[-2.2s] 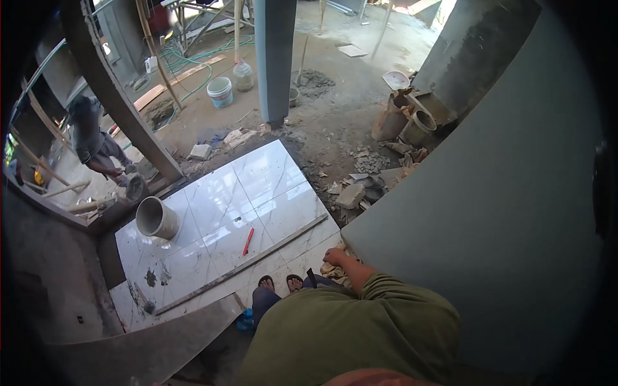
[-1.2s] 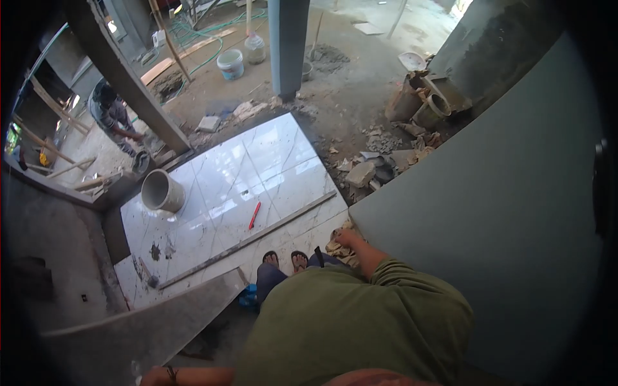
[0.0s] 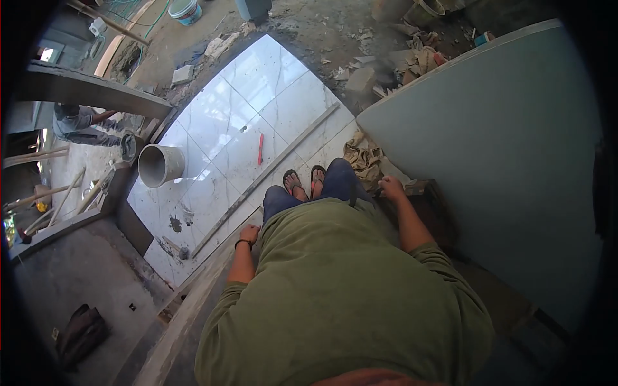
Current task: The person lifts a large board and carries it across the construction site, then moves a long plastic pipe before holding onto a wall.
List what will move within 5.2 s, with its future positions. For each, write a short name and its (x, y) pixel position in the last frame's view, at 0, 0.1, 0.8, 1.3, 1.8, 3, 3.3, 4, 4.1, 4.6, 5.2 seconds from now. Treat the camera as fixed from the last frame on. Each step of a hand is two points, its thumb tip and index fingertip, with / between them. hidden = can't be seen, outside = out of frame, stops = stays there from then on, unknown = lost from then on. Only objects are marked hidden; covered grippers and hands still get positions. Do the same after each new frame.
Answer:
left hand: (259, 226)/(255, 227) (249, 212)/(244, 214) (290, 94)/(281, 94) (298, 68)/(290, 73) outside outside outside outside outside outside outside
right hand: (379, 182)/(381, 184) (378, 195)/(380, 196) (387, 130)/(387, 132) (388, 79)/(386, 82) (384, 13)/(382, 17) outside outside outside outside outside outside

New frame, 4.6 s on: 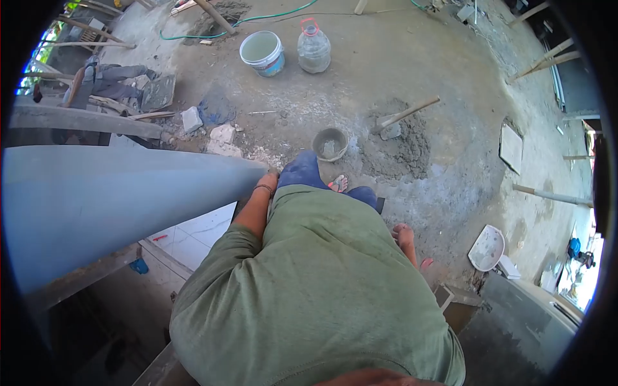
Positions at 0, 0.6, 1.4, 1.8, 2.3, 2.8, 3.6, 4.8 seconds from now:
left hand: (278, 180)/(276, 178) (284, 159)/(280, 157) (233, 88)/(231, 90) (227, 116)/(228, 122) (263, 119)/(266, 127) (247, 106)/(248, 117) (254, 134)/(260, 140) (184, 131)/(189, 136)
right hand: (396, 228)/(395, 226) (401, 208)/(400, 208) (343, 77)/(343, 79) (305, 42)/(308, 43) (251, 28)/(252, 30) (261, 38)/(261, 39) (238, 42)/(238, 42) (175, 68)/(178, 68)

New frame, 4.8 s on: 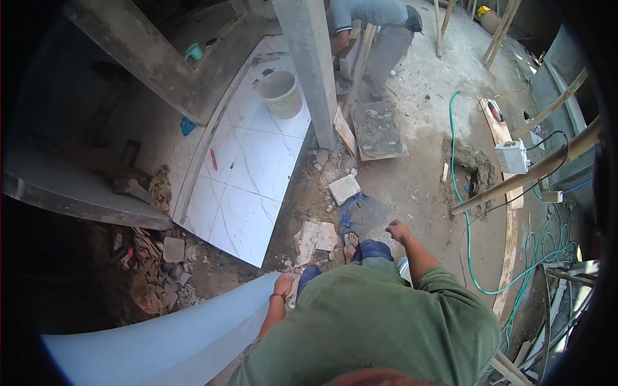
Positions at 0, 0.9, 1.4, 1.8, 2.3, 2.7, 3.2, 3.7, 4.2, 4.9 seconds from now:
left hand: (292, 277)/(290, 277) (282, 273)/(280, 276) (279, 272)/(277, 276) (268, 260)/(269, 264) (263, 259)/(265, 260) (263, 261)/(265, 262) (265, 260)/(266, 266) (265, 259)/(268, 266) (266, 261)/(268, 266) (268, 267)/(264, 261)
right hand: (386, 230)/(389, 228) (386, 246)/(385, 245) (382, 255)/(383, 250) (369, 234)/(374, 233) (367, 233)/(372, 232) (367, 239)/(371, 240) (369, 242)/(373, 241) (368, 242)/(370, 240) (372, 242)/(373, 241) (367, 242)/(371, 241)

